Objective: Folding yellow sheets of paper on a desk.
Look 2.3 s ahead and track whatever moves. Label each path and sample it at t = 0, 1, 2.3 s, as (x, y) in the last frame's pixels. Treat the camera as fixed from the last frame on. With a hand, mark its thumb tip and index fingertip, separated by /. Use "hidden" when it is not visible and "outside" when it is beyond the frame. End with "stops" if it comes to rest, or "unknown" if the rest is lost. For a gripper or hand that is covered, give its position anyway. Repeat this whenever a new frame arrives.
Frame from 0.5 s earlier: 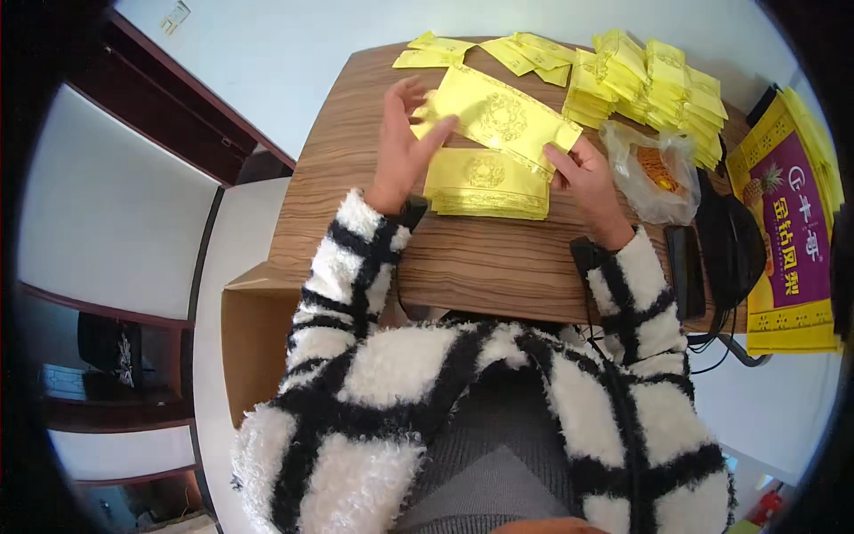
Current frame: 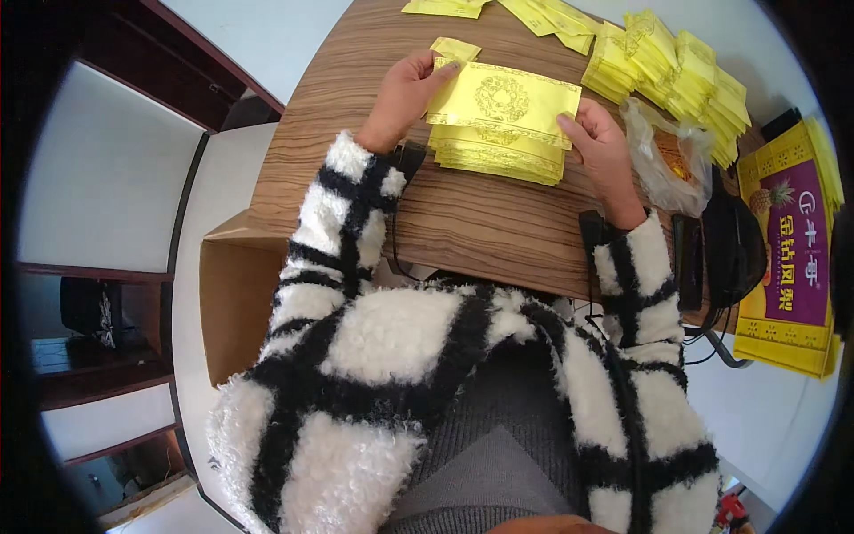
yellow printed paper sheet: (503, 100) (472, 121) (474, 128)
left hand: (456, 64)/(459, 71) (431, 87)/(413, 107) (417, 96)/(409, 100)
right hand: (561, 118)/(556, 104) (535, 132)/(544, 102) (567, 120)/(567, 102)

